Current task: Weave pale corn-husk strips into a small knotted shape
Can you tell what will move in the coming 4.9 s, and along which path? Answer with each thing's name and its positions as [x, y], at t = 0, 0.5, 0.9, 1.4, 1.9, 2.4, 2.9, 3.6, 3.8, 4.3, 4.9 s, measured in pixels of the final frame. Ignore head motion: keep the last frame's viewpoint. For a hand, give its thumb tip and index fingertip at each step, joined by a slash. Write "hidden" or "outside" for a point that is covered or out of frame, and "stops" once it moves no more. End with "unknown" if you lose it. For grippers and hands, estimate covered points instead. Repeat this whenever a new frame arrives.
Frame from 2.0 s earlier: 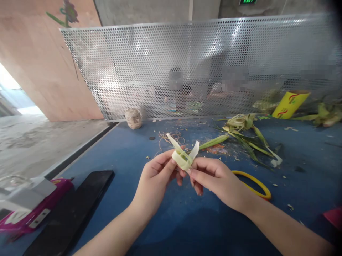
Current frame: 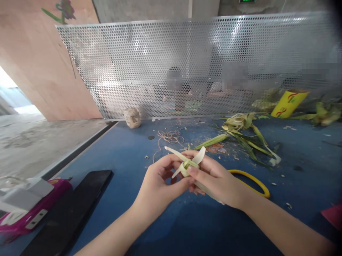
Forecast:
pale woven corn-husk strips: [188, 167] [190, 168] [190, 169] [196, 160] [199, 156] [198, 156] [192, 165] [191, 171] [191, 167] [195, 163] [192, 169]
left hand: [198, 179]/[191, 170] [177, 158]/[175, 166] [172, 154]/[170, 163] [191, 166]/[181, 151] [189, 166]/[180, 148] [201, 182]/[186, 163] [210, 207]/[194, 165] [183, 160]/[188, 167] [173, 153]/[177, 157] [188, 165]/[179, 151] [188, 169]/[178, 152]
right hand: [186, 167]/[175, 158] [180, 178]/[176, 171] [180, 174]/[180, 177] [184, 163]/[186, 167] [191, 158]/[192, 159] [189, 159]/[190, 160] [183, 170]/[184, 168] [179, 181]/[182, 177] [182, 172]/[183, 178] [185, 167]/[189, 169] [181, 181]/[186, 177]

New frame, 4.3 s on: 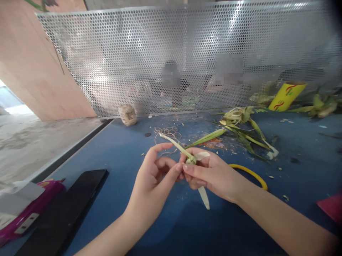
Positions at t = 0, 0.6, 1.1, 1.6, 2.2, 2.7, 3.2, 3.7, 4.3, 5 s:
pale woven corn-husk strips: [191, 161] [189, 166] [182, 161] [182, 167] [178, 169] [177, 170] [173, 164] [174, 162] [174, 159] [187, 163]
left hand: [184, 163]/[175, 148] [184, 167]/[173, 149] [182, 164]/[167, 141] [185, 162]/[174, 143] [181, 172]/[167, 142] [187, 168]/[169, 142] [184, 163]/[167, 142] [184, 165]/[161, 134] [183, 161]/[159, 136] [184, 169]/[155, 134]
right hand: [181, 166]/[185, 167] [176, 179]/[182, 175] [183, 176]/[179, 144] [186, 164]/[174, 146] [188, 163]/[177, 152] [191, 158]/[188, 152] [191, 151]/[192, 146] [179, 170]/[183, 184] [187, 171]/[183, 172] [183, 171]/[174, 153]

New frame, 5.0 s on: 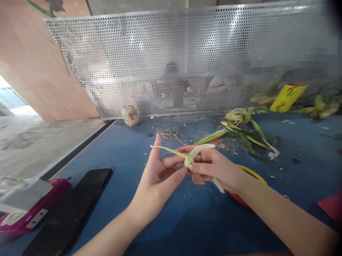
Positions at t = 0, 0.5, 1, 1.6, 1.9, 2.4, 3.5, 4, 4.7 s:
pale woven corn-husk strips: [189, 161] [189, 158] [195, 152] [188, 159] [188, 160] [191, 159] [186, 162] [188, 165] [186, 174]
left hand: [186, 167]/[158, 134] [183, 163]/[146, 129] [188, 168]/[154, 134] [181, 158]/[156, 130] [175, 153]/[150, 124] [189, 166]/[165, 135] [186, 160]/[167, 136] [191, 166]/[173, 137] [198, 181]/[178, 140]
right hand: [185, 169]/[176, 153] [183, 166]/[181, 161] [187, 156]/[190, 157] [185, 162]/[187, 168] [186, 162]/[188, 171] [184, 165]/[184, 162] [184, 160]/[172, 157] [186, 163]/[173, 159] [184, 163]/[174, 162]

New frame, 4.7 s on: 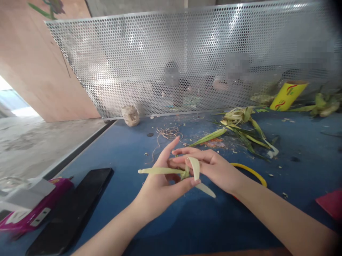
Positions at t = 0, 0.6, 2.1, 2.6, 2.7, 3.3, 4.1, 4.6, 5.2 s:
pale woven corn-husk strips: [185, 172] [187, 170] [183, 160] [184, 159] [183, 159] [187, 156] [194, 152] [188, 157] [181, 165]
left hand: [197, 179]/[178, 140] [196, 177]/[179, 139] [179, 157]/[179, 137] [182, 155]/[174, 141] [182, 154]/[172, 140] [190, 165]/[172, 138] [187, 163]/[178, 140] [184, 167]/[163, 134] [187, 167]/[171, 138]
right hand: [184, 162]/[174, 161] [187, 155]/[176, 151] [181, 163]/[175, 159] [182, 160]/[181, 164] [182, 161]/[182, 164] [186, 159]/[184, 157] [188, 152]/[189, 153] [189, 151]/[184, 157] [188, 158]/[190, 147]

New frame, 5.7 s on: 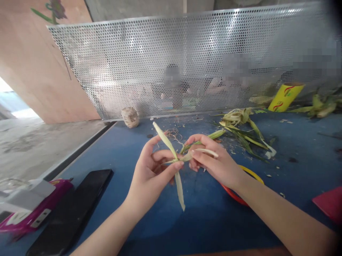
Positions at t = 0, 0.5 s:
pale woven corn-husk strips: [177, 161] [184, 156]
left hand: [183, 163]/[165, 136] [180, 157]/[164, 132]
right hand: [189, 153]/[187, 147] [182, 157]/[180, 160]

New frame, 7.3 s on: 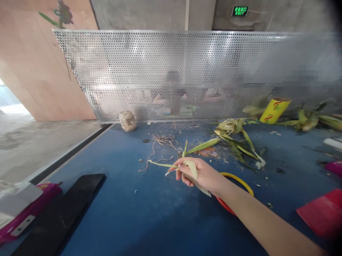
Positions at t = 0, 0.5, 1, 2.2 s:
pale woven corn-husk strips: [181, 166] [182, 167] [183, 162] [184, 159]
right hand: [176, 166]/[173, 171] [176, 166]/[173, 171] [180, 157]/[176, 162] [181, 158]/[183, 167]

